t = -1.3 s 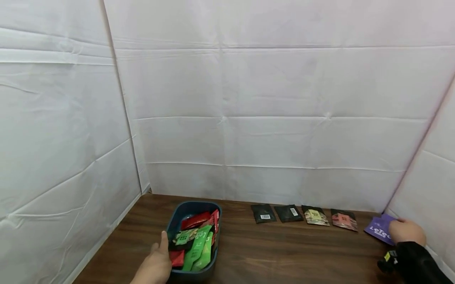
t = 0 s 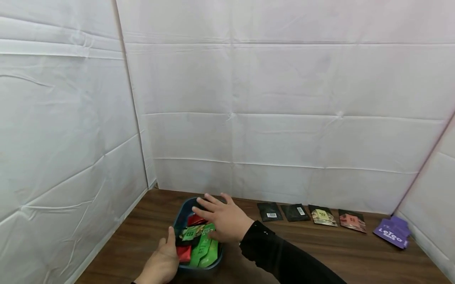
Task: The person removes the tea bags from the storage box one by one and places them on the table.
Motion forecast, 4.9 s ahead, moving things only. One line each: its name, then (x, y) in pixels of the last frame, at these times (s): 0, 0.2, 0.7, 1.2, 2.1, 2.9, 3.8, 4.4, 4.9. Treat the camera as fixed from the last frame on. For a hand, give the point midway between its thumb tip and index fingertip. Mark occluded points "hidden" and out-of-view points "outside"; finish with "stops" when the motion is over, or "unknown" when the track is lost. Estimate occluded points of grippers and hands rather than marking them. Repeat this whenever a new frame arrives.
green tea pouch: (203, 245) (203, 245) (199, 249) (197, 247) (229, 189) (254, 227) stops
right hand: (204, 219) (207, 225) (210, 238) (214, 235) (243, 193) (268, 229) (267, 218) (218, 205) (203, 245)

